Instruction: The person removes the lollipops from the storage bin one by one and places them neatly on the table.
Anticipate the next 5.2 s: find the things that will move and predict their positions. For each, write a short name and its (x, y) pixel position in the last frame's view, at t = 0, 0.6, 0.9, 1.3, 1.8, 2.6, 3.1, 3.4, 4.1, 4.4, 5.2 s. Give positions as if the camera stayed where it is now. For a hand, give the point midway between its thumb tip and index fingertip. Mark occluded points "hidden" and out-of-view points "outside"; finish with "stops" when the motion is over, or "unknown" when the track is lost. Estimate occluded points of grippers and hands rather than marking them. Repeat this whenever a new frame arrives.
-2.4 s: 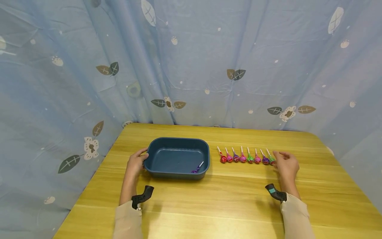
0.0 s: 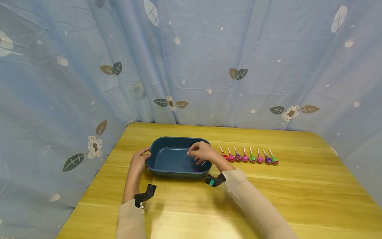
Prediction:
purple lollipop with white stick: (198, 169) (198, 169) hidden hidden hidden (178, 159) (189, 151) (194, 150) (211, 150) (219, 151) (233, 147)
right hand: (186, 154) (184, 164) (182, 165) (177, 169) (175, 172) (178, 159) (190, 152) (195, 151) (212, 151) (220, 151) (235, 148)

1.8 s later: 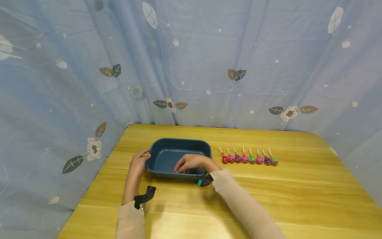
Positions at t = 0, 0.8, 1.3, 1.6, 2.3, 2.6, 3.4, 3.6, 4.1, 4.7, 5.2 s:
purple lollipop with white stick: hidden (177, 160) (189, 152) (194, 151) (210, 150) (218, 151) (233, 148) (237, 147) (249, 146) (266, 146) (278, 149)
right hand: (174, 173) (177, 160) (189, 153) (194, 152) (211, 151) (219, 152) (234, 149) (238, 148) (250, 146) (268, 146) (280, 150)

